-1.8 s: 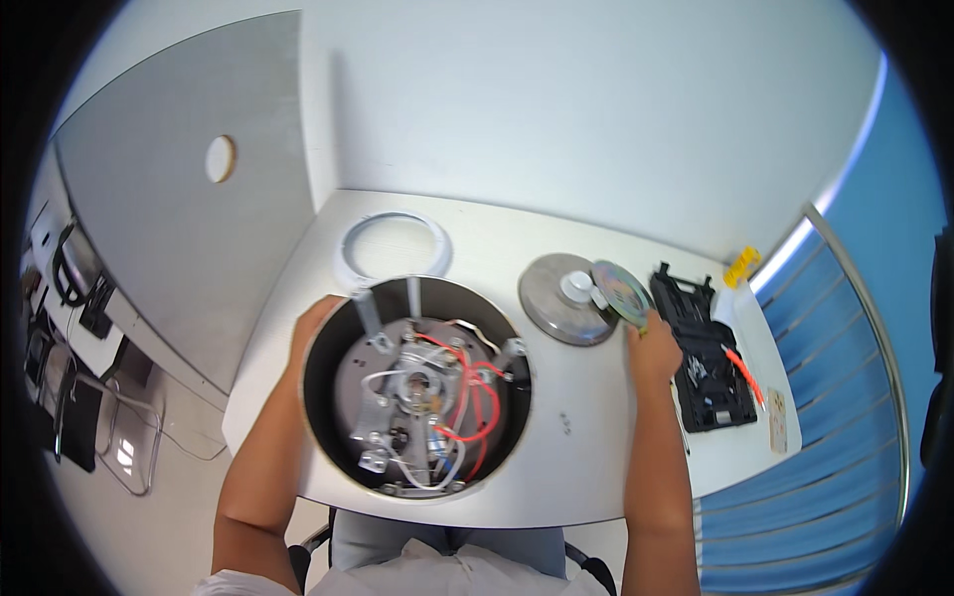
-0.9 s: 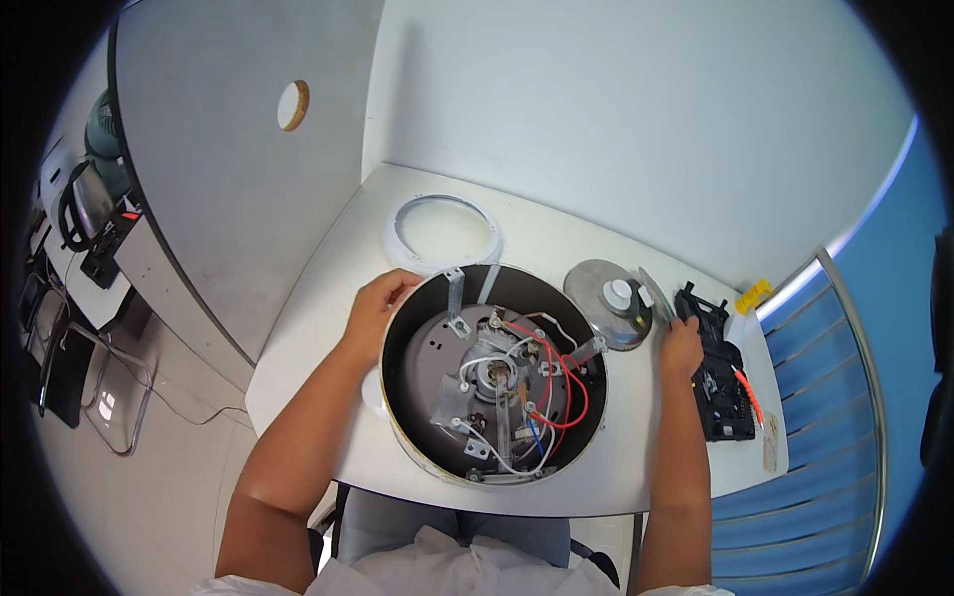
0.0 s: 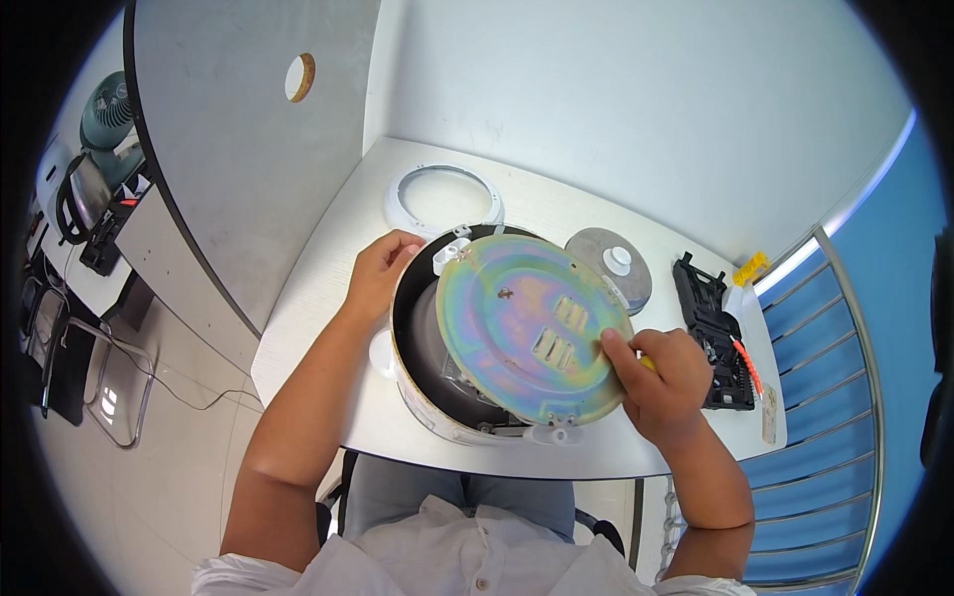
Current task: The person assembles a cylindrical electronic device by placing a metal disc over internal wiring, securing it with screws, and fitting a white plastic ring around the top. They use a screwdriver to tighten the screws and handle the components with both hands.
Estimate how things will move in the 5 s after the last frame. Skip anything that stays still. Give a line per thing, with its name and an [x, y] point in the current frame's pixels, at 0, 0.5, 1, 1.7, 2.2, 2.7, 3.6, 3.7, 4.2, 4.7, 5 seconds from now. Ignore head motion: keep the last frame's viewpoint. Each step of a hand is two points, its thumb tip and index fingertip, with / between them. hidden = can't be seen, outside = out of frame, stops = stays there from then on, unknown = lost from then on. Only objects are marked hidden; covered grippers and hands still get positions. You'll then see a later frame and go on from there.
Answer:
iridescent metal disc with white feet: [532, 329] [511, 332] [523, 313] [662, 174] [614, 248] [568, 272] [514, 315] [509, 325] [499, 324] [510, 300] [514, 187]
black and yellow screwdriver: [650, 365] [628, 371] [666, 358] [739, 355] [692, 384] [659, 369] [644, 303] [636, 316] [618, 318] [642, 304] [684, 283]
left hand: [416, 248]/[424, 250] [417, 249]/[425, 250] [408, 246]/[412, 234] [527, 83]/[525, 66] [521, 214]/[509, 153] [494, 341]/[464, 208] [418, 342]/[410, 268] [424, 360]/[411, 287] [410, 344]/[403, 275] [402, 277]/[415, 228] [406, 155]/[428, 150]
right hand: [618, 364]/[605, 334] [598, 374]/[581, 338] [619, 352]/[614, 316] [727, 250]/[697, 256] [688, 280]/[657, 292] [653, 262]/[630, 249] [605, 301]/[587, 271] [598, 319]/[584, 281] [579, 322]/[581, 282] [606, 295]/[591, 274] [688, 233]/[669, 219]

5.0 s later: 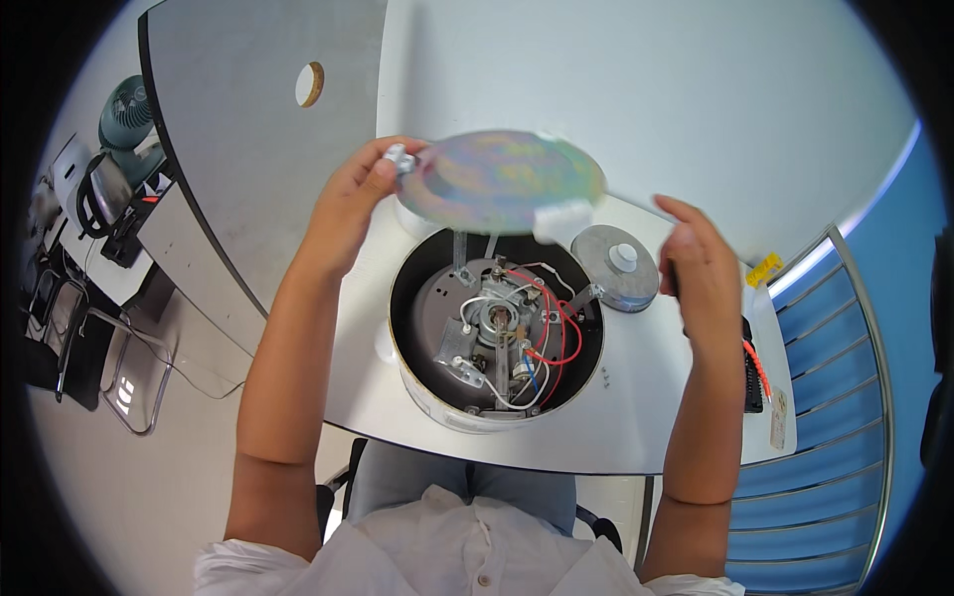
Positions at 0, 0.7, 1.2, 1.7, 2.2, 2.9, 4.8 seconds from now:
iridescent metal disc with white feet: [501, 182] [370, 185] [366, 207] [367, 224] [388, 231] [389, 232] [394, 226]
black and yellow screwdriver: [672, 274] [739, 310] [741, 306] [739, 306] [742, 308] [735, 307] [749, 317]
left hand: [396, 154]/[421, 149] [335, 202]/[317, 190] [321, 206]/[310, 192] [330, 217]/[321, 202] [344, 246]/[337, 229] [349, 240]/[340, 219] [421, 246]/[426, 231]
right hand: [674, 222]/[658, 209] [828, 311]/[811, 260] [828, 298]/[808, 254] [825, 301]/[806, 256] [828, 301]/[810, 255] [827, 294]/[803, 248] [851, 319]/[833, 317]

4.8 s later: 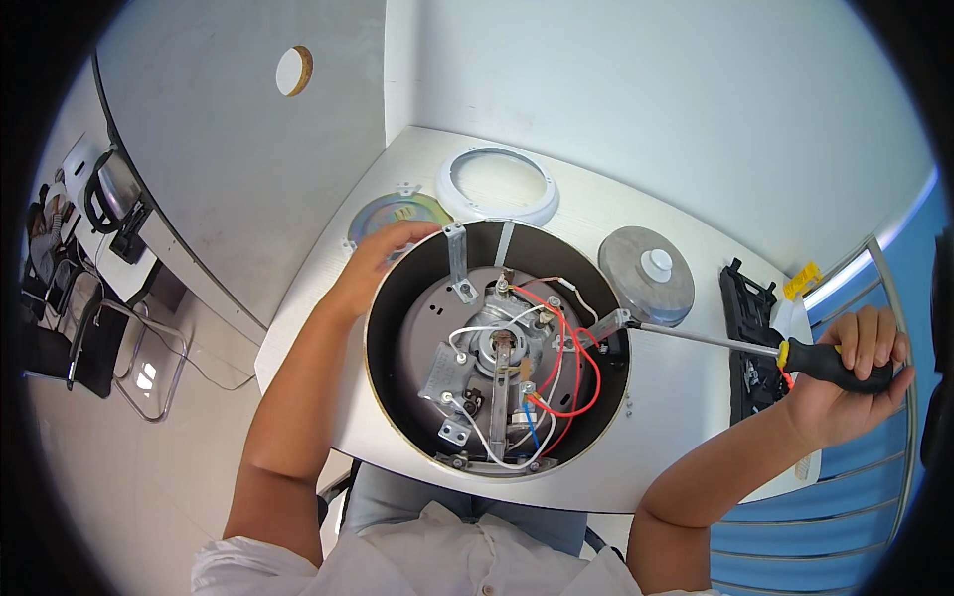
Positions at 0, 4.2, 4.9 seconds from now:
black and yellow screwdriver: [802, 358] [673, 437] [668, 444]
left hand: [427, 249]/[435, 230] [389, 217]/[398, 216] [418, 234]/[429, 226]
right hand: [909, 371]/[892, 368] [631, 418]/[637, 414] [631, 422]/[636, 420]

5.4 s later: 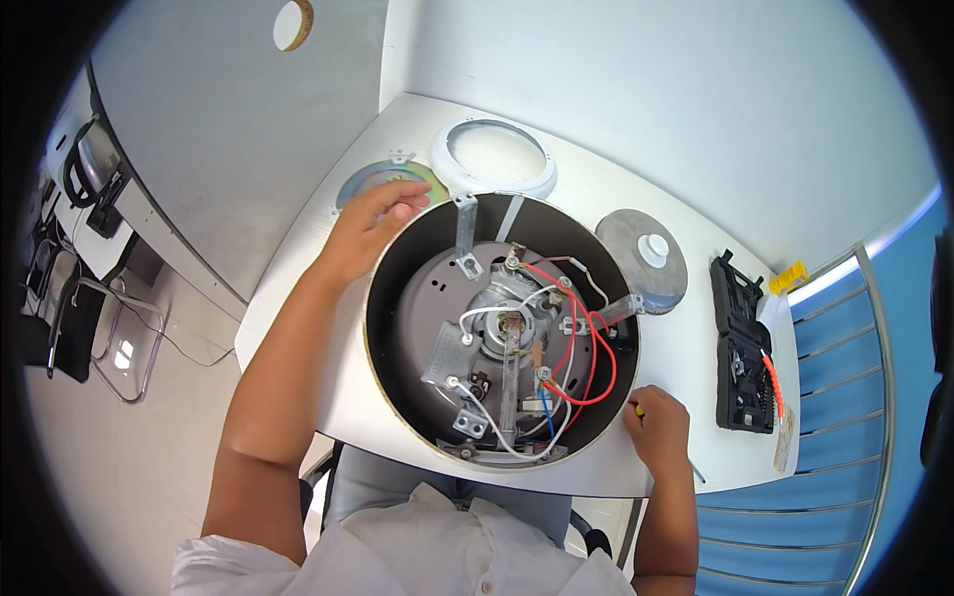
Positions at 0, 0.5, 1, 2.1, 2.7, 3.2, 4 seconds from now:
black and yellow screwdriver: [656, 428] [731, 345] [690, 326] stops
small silver screw: [621, 374] [628, 350] [637, 318] stops
right hand: [630, 408]/[631, 403] [699, 327]/[696, 321] [645, 317]/[640, 307] [645, 312]/[648, 304] stops

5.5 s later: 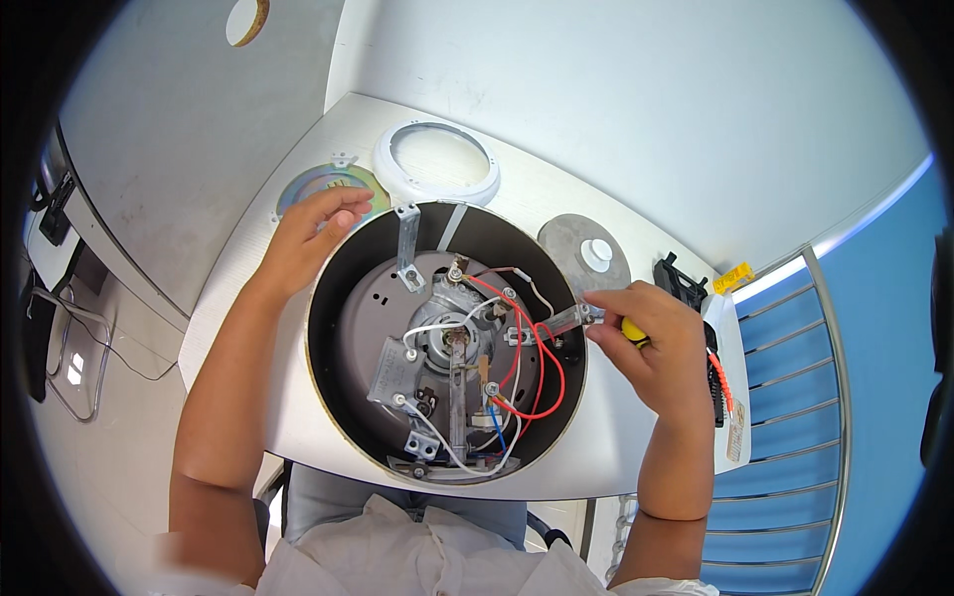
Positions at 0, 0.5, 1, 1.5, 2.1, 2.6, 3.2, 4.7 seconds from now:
black and yellow screwdriver: [634, 332] [796, 276] [786, 265] [778, 255] [781, 255] [848, 333] [861, 407] [870, 360]
small silver screw: [590, 314] [581, 316] [586, 318] [588, 317] [592, 317] [561, 289] [502, 332] [563, 301]
right hand: [590, 332]/[590, 299] [916, 255]/[902, 234] [905, 215]/[892, 188] [901, 192]/[881, 165] [905, 193]/[886, 166] unknown

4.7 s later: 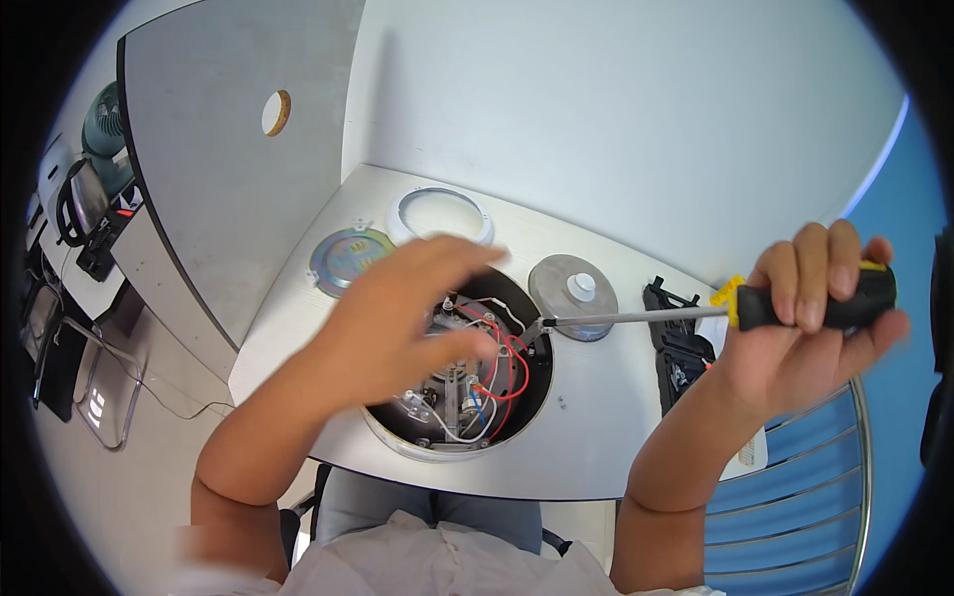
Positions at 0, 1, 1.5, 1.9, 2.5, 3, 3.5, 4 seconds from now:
black and yellow screwdriver: [756, 307] [662, 251] [647, 231] [651, 241] [660, 232] [656, 237] [659, 246] [657, 259]
left hand: [497, 358]/[492, 261] [339, 244]/[355, 242] [320, 237]/[340, 232] [253, 229]/[276, 218] [249, 230]/[276, 218] [388, 267]/[393, 275] [398, 280]/[400, 280] [412, 267]/[422, 246]
right hand: [899, 338]/[880, 253] [794, 173]/[719, 133] [744, 150]/[679, 107] [759, 183]/[705, 129] [756, 169]/[705, 121] [754, 172]/[708, 131] [763, 181]/[717, 139] [770, 202]/[732, 156]

